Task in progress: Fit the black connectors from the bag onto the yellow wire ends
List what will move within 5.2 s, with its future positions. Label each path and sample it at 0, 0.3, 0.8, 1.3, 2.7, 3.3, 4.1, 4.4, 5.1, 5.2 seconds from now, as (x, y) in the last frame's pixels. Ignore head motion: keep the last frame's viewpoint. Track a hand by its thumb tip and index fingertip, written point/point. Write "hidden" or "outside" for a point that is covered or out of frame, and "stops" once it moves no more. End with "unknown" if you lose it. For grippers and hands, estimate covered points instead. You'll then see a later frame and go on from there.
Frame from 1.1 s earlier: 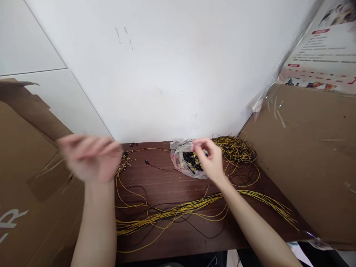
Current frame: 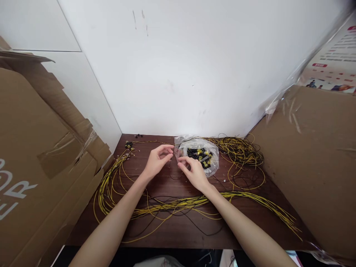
thin black wire: (174, 166) (181, 172) (183, 172) (183, 171) (182, 171) (182, 172) (182, 171) (181, 172) (180, 173) (179, 175)
small black connector sleeve: (171, 154) (180, 159) (182, 157) stops
left hand: (173, 155)/(174, 148) (181, 161)/(185, 152) (182, 161)/(185, 155) (183, 161)/(183, 159) (184, 162)/(184, 158) (182, 161)/(182, 163) (183, 162)/(186, 156) (181, 160)/(185, 158) (183, 161)/(183, 159) (183, 161)/(183, 160)
right hand: (179, 164)/(178, 161) (182, 161)/(181, 161) (184, 159)/(183, 160) (185, 159)/(183, 160) (185, 160)/(185, 156) (184, 162)/(183, 159) (184, 161)/(186, 157) (183, 163)/(184, 157) (184, 160)/(185, 161) (185, 159)/(185, 160)

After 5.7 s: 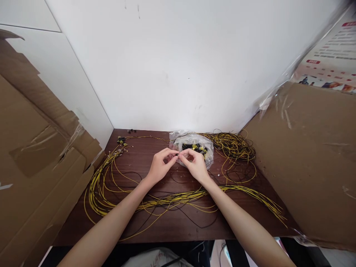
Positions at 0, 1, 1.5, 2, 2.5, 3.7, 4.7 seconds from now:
thin black wire: (172, 177) (172, 178) (173, 178) (174, 178) (176, 178) (176, 178) (180, 177)
yellow and black connector: hidden (189, 148) (178, 154) (177, 156) (178, 155) (177, 155) (174, 155)
right hand: (179, 156)/(178, 157) (191, 149)/(189, 148) (180, 156)/(178, 155) (179, 157)/(178, 155) (179, 156)/(180, 154) (178, 156)/(178, 159) (196, 147)/(192, 145)

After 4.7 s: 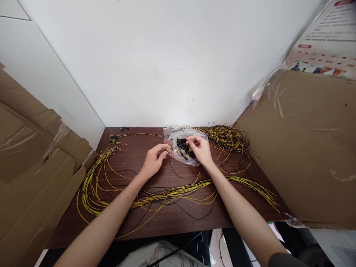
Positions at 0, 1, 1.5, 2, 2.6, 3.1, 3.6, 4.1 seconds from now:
right hand: (190, 142)/(186, 140) (191, 147)/(186, 146) (190, 147)/(186, 146) (189, 150)/(184, 147) (190, 149)/(184, 148) stops

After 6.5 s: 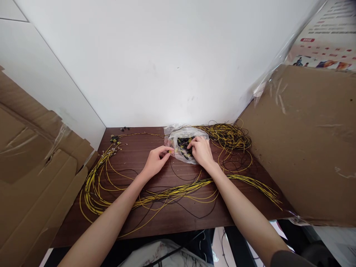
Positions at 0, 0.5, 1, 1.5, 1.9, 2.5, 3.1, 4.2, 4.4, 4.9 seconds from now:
right hand: (194, 145)/(188, 149) (191, 146)/(186, 144) (190, 147)/(186, 147) (187, 148)/(184, 147) (188, 148)/(184, 150) (203, 142)/(196, 145) (195, 144)/(187, 142) (189, 145)/(184, 138) (188, 147)/(181, 141) (188, 145)/(185, 143)

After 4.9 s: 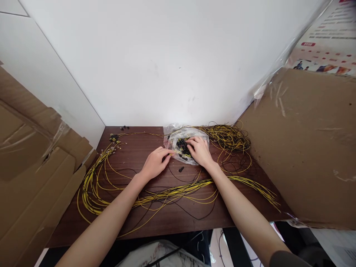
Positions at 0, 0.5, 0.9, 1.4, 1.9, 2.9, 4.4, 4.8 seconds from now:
black connector: (181, 169) (181, 169) (181, 169) (179, 168) (190, 140) hidden hidden hidden
right hand: (188, 145)/(185, 143) (185, 147)/(185, 147) (183, 149)/(181, 149) (181, 170)/(178, 170) (189, 142)/(190, 138) (175, 153)/(176, 149) (174, 155)/(177, 143) (174, 156)/(175, 146)

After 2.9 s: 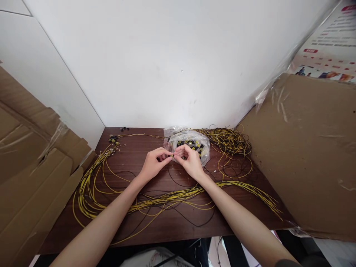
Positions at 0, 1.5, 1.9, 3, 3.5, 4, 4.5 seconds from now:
left hand: (173, 158)/(174, 156) (175, 162)/(177, 155) (175, 162)/(177, 157) (177, 166)/(178, 160) (176, 164)/(176, 157) (175, 161)/(174, 155) (174, 162)/(176, 155)

